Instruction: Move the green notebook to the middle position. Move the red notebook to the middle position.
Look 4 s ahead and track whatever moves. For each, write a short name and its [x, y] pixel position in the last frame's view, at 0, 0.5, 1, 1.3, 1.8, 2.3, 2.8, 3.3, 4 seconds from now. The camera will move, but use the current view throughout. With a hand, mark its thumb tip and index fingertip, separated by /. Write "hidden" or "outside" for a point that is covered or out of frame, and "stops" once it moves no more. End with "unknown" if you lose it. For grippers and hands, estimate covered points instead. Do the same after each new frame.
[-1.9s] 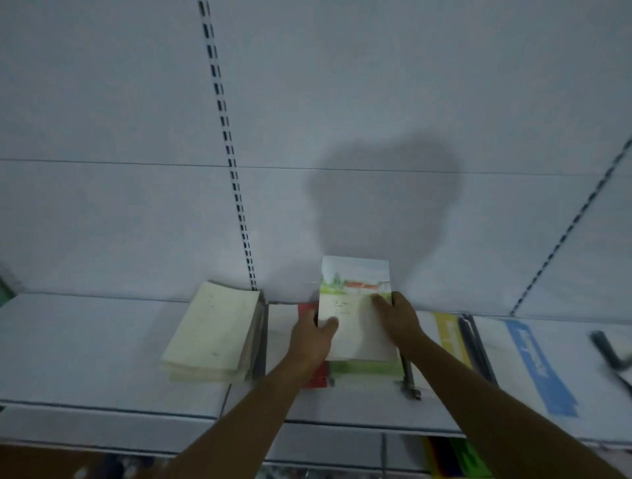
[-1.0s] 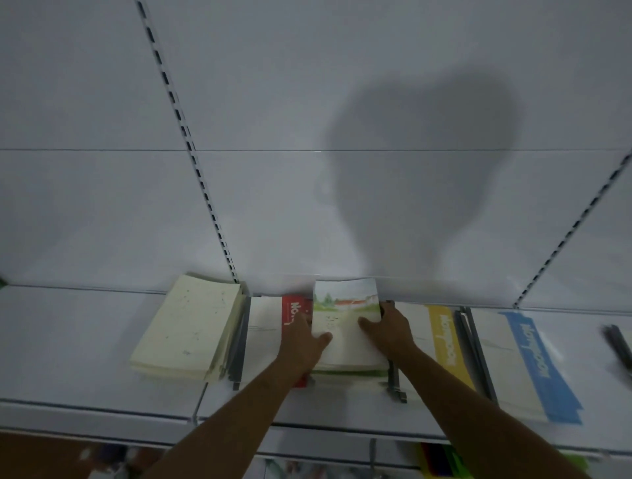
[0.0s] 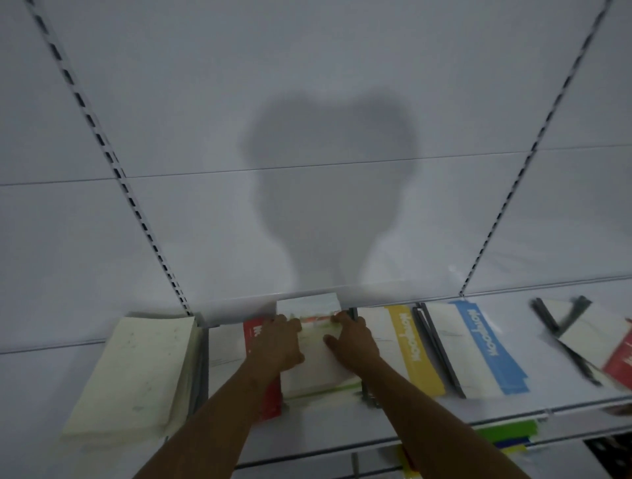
red-striped notebooks: [602, 339] [602, 339] [602, 339] [602, 339] [602, 339] [602, 339] [602, 339] outside outside
left hand: [305, 355]/[299, 322] [308, 338]/[304, 321] outside/[547, 452] outside outside outside outside outside/[623, 310] outside/[573, 328]
right hand: [324, 334]/[333, 316] [347, 327]/[355, 318] outside outside unknown

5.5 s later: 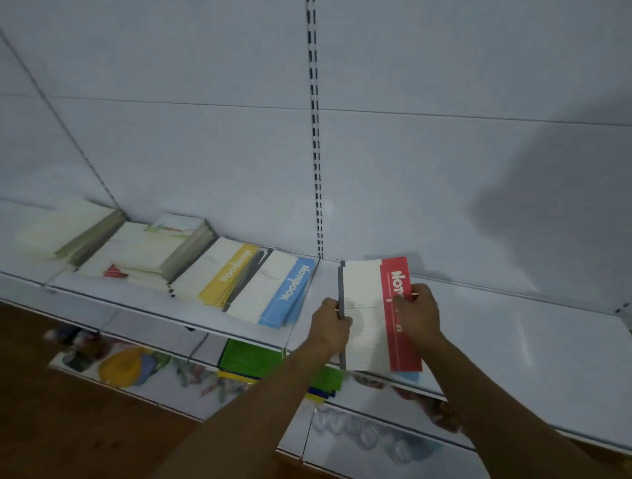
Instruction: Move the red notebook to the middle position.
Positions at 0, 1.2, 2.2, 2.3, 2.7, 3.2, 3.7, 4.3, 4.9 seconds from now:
red-striped notebooks: [377, 314] outside outside outside [21, 239] [91, 242] [115, 246] [112, 249] [108, 250]
left hand: [346, 314]/[341, 309] outside outside outside outside [50, 233]/[58, 224] [81, 237]/[88, 227] [87, 234]/[92, 223] [82, 257]/[85, 253]
right hand: [398, 294]/[401, 291] outside outside outside [12, 222]/[20, 220] [88, 224]/[84, 232] [106, 231]/[120, 228] [100, 235]/[99, 234] [123, 268]/[146, 275]

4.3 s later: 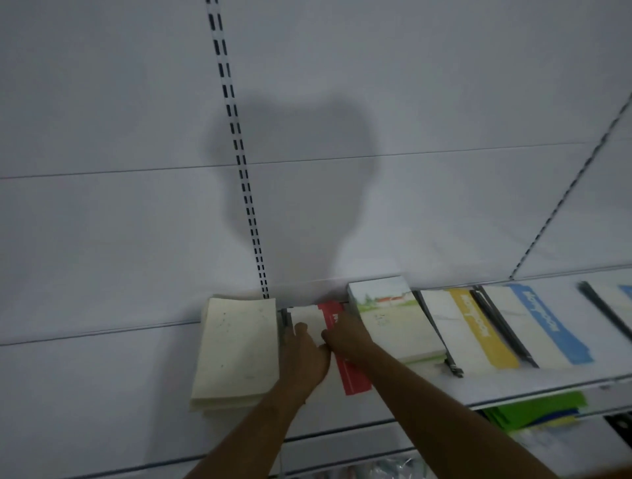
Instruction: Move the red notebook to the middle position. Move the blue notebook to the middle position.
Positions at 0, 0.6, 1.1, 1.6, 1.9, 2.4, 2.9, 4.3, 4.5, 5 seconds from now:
blue-striped notebooks: [614, 304] [614, 304] [614, 304] [614, 304] [614, 304] [614, 304] [614, 304] [623, 321] stops
left hand: [324, 339]/[302, 322] [492, 364]/[495, 357] outside outside outside outside outside outside outside outside/[623, 314]
right hand: [326, 334]/[330, 333] [533, 358]/[541, 356] outside unknown

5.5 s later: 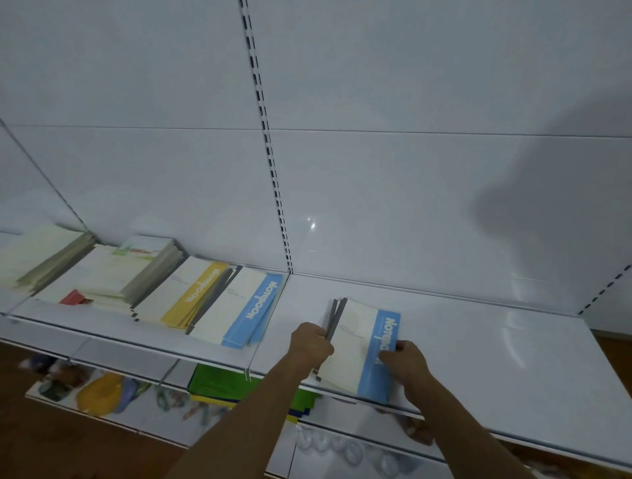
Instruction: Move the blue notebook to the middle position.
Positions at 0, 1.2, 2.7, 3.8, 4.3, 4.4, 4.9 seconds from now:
blue-striped notebooks: [359, 349] [257, 301] [257, 320] [300, 315] [296, 311] [295, 305] [291, 316]
stack of blue-striped notebooks: [240, 306] [240, 306] [234, 326] [277, 297] [276, 294] [273, 288] [272, 296]
left hand: [327, 350]/[321, 335] [228, 291]/[212, 280] [230, 305]/[224, 310] [255, 292]/[267, 284] [246, 276]/[267, 277] [250, 264]/[265, 268] [254, 272]/[269, 266]
right hand: [379, 354]/[381, 348] [265, 298]/[272, 297] [256, 312]/[259, 314] [293, 314]/[303, 299] [319, 282]/[314, 279] [313, 273]/[304, 273] [309, 289]/[294, 284]

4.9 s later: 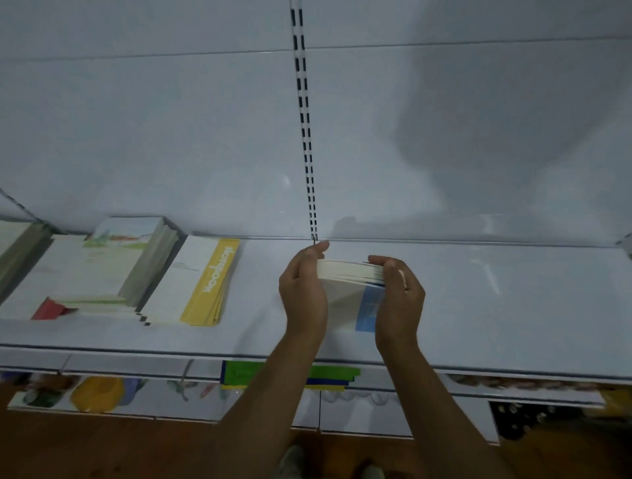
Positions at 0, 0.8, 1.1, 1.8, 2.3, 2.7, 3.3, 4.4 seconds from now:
left hand: [312, 253]/[328, 243] [274, 258]/[311, 240] [286, 270]/[321, 258] [288, 269]/[327, 274] [289, 277]/[310, 266] [289, 285]/[320, 289] [286, 283]/[315, 277] [339, 280]/[321, 275]
right hand: [390, 265]/[369, 261] [413, 268]/[378, 263] [405, 283]/[378, 279] [300, 253]/[314, 231] [303, 289]/[320, 276] [293, 254]/[315, 274] [398, 299]/[372, 293] [381, 292]/[387, 302]

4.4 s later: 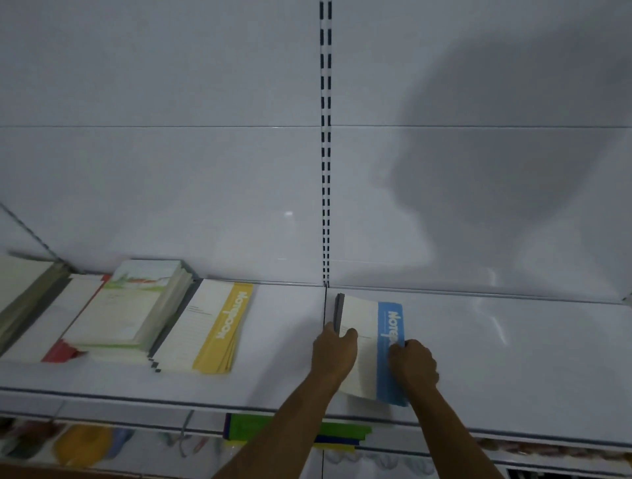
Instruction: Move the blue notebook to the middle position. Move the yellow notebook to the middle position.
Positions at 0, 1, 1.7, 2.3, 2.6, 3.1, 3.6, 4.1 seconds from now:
stack of yellow-striped notebooks: [203, 326] [196, 325] [216, 325] [212, 321] [220, 308] [217, 319] [222, 323] [230, 322]
left hand: [353, 331]/[333, 325] [197, 312]/[178, 306] [217, 301]/[208, 304] [179, 304]/[208, 291] [177, 288]/[211, 277] [188, 287]/[207, 276] [192, 301]/[214, 292] [191, 303]/[213, 299]
right hand: [394, 344]/[399, 354] [222, 321]/[246, 313] [253, 311]/[262, 323] [283, 314]/[257, 311] [282, 307]/[261, 302] [275, 305]/[255, 296] [279, 313]/[258, 310] [284, 327]/[264, 330]

